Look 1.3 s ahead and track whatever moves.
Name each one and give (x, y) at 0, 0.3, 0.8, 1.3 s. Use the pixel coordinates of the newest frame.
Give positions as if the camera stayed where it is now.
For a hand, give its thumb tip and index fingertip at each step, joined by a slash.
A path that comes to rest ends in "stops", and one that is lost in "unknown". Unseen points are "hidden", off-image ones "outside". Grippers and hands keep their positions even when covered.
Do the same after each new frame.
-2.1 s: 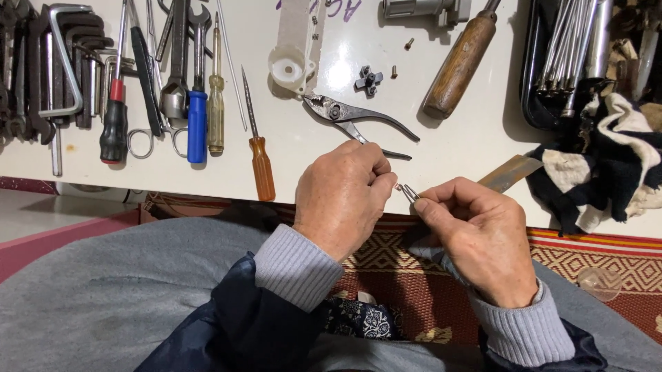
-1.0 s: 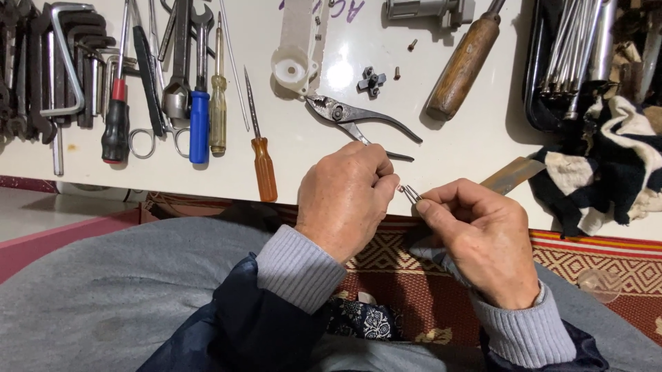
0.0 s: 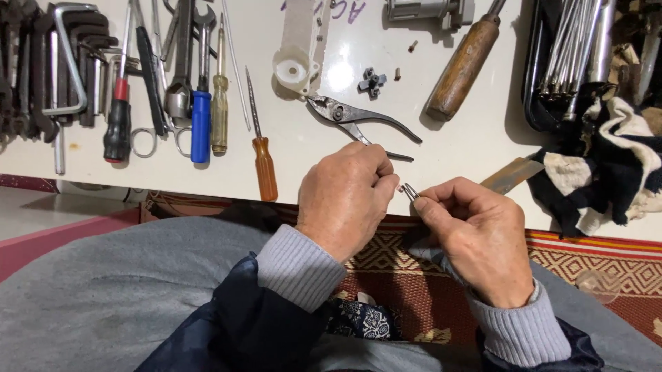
metal tweezers: (412, 194) (411, 196) (411, 197) (433, 182)
right hand: (418, 202)/(417, 209) (417, 204)/(417, 211) (416, 204)/(417, 211) (443, 190)/(443, 180)

